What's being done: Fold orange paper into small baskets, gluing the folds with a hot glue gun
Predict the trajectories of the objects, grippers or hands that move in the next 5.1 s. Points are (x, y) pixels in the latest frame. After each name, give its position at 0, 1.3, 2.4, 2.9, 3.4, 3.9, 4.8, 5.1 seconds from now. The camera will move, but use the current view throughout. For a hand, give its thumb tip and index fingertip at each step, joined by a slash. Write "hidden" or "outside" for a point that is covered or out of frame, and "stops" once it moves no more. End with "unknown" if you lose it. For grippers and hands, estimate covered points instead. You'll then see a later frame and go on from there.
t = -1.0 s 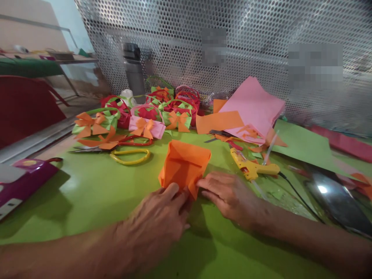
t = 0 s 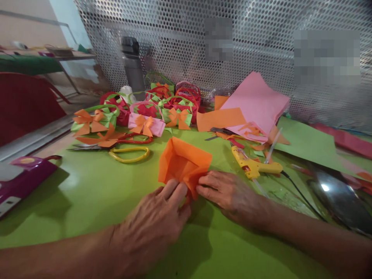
orange folded paper basket: (184, 165) (184, 166) (184, 166) (184, 166) (185, 165) (184, 165) (191, 166) (192, 167)
left hand: (184, 207)/(183, 213) (184, 212)/(182, 212) (187, 230)/(178, 211) (187, 233)/(177, 214) (188, 234)/(186, 204) (191, 232)/(186, 206) (187, 237)/(182, 208) (189, 237)/(182, 212)
right hand: (210, 194)/(197, 194) (201, 197)/(196, 195) (197, 189)/(196, 195) (198, 187)/(201, 194) (198, 187)/(200, 193) (203, 193)/(193, 192) (203, 204)/(193, 196) (208, 204)/(194, 196)

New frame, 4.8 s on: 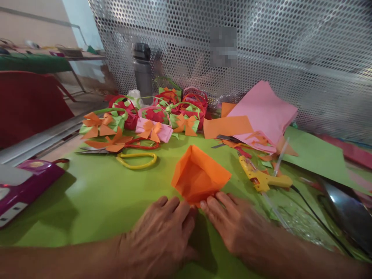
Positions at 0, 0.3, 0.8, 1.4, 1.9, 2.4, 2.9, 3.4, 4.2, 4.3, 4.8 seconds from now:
orange folded paper basket: (199, 175) (200, 176) (200, 176) (198, 176) (198, 175) (184, 177) (192, 174) (205, 170) (215, 157) (212, 159) (229, 171)
left hand: (195, 252)/(189, 220) (198, 252)/(189, 224) (192, 252)/(189, 225) (198, 256)/(189, 223) (193, 248)/(191, 224) (153, 153)/(176, 149) (171, 174)/(176, 181) (179, 168)/(182, 180) (211, 181)/(214, 184) (210, 183)/(214, 183) (224, 170)/(233, 159)
right hand: (212, 217)/(202, 207) (219, 219)/(203, 207) (227, 220)/(213, 213) (215, 214)/(204, 202) (213, 220)/(207, 216) (211, 202)/(206, 202) (216, 196)/(214, 201) (237, 174)/(226, 151) (245, 176)/(237, 144) (231, 178)/(233, 146) (238, 168)/(239, 179)

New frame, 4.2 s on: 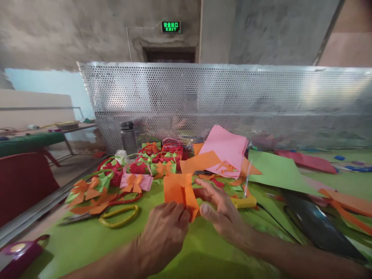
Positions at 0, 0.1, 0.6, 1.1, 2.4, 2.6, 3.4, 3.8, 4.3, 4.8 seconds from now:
orange folded paper basket: (181, 195) (181, 198) (192, 205) (190, 215) (193, 213) (195, 212) (197, 215) (194, 217) stops
left hand: (182, 218)/(186, 221) (183, 221)/(188, 220) (183, 205)/(186, 195) (177, 202)/(181, 204) (176, 219)/(189, 185) (181, 227)/(192, 190) (193, 217)/(200, 201) stops
right hand: (197, 205)/(195, 181) (194, 210)/(196, 182) (203, 201)/(205, 211) (201, 206)/(193, 209) unknown

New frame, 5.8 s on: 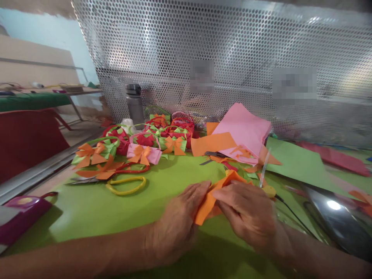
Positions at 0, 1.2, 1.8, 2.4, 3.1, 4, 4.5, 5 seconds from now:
orange folded paper basket: (213, 198) (217, 213) (214, 212) (216, 209) stops
left hand: (198, 216)/(214, 187) (214, 210)/(228, 187) (213, 208)/(222, 193) (210, 201)/(218, 193) (211, 196)/(219, 190) (210, 198)/(215, 197) stops
right hand: (220, 199)/(212, 200) (221, 205)/(213, 205) (217, 206)/(208, 208) (216, 204)/(203, 198) (213, 202)/(208, 197) (213, 197)/(213, 203) (214, 199)/(213, 204) (217, 197)/(220, 208)

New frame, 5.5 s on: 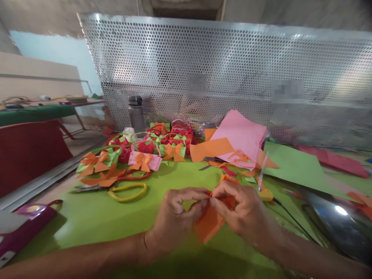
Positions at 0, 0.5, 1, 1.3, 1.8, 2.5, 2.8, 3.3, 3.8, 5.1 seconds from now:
orange folded paper basket: (212, 212) (212, 201) (211, 194) (211, 194) (211, 195) (206, 182) (208, 184) (209, 187) (209, 190) (209, 194)
left hand: (205, 202)/(214, 201) (203, 201)/(218, 204) (207, 200)/(210, 200) (207, 201)/(211, 199) (205, 199)/(207, 193) (202, 199)/(202, 184) (200, 194)/(206, 192) (202, 197)/(207, 202) (203, 199)/(206, 208) (200, 194)/(204, 201)
right hand: (214, 198)/(215, 205) (214, 199)/(211, 204) (214, 197)/(212, 202) (216, 197)/(213, 204) (217, 195)/(215, 201) (220, 188)/(220, 194) (218, 190)/(218, 195) (214, 198)/(214, 203) (212, 200)/(212, 204) (215, 198)/(211, 196)

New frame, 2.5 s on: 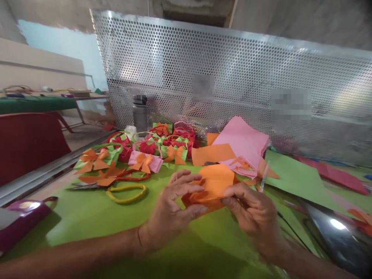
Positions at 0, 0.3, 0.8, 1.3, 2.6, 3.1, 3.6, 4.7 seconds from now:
orange folded paper basket: (210, 189) (212, 192) (213, 195) (213, 199) (213, 203) (210, 211) stops
left hand: (205, 206)/(206, 191) (203, 202)/(210, 200) (205, 204)/(210, 211) (207, 207)/(209, 217) (204, 202)/(209, 210) (205, 201)/(211, 207) (204, 200)/(212, 201) (209, 202)/(220, 202)
right hand: (224, 197)/(224, 203) (222, 199)/(223, 204) (218, 207)/(218, 212) (216, 209)/(215, 213) (219, 207)/(215, 205) (219, 206)/(219, 190) (216, 204)/(215, 205) (212, 212)/(210, 203)

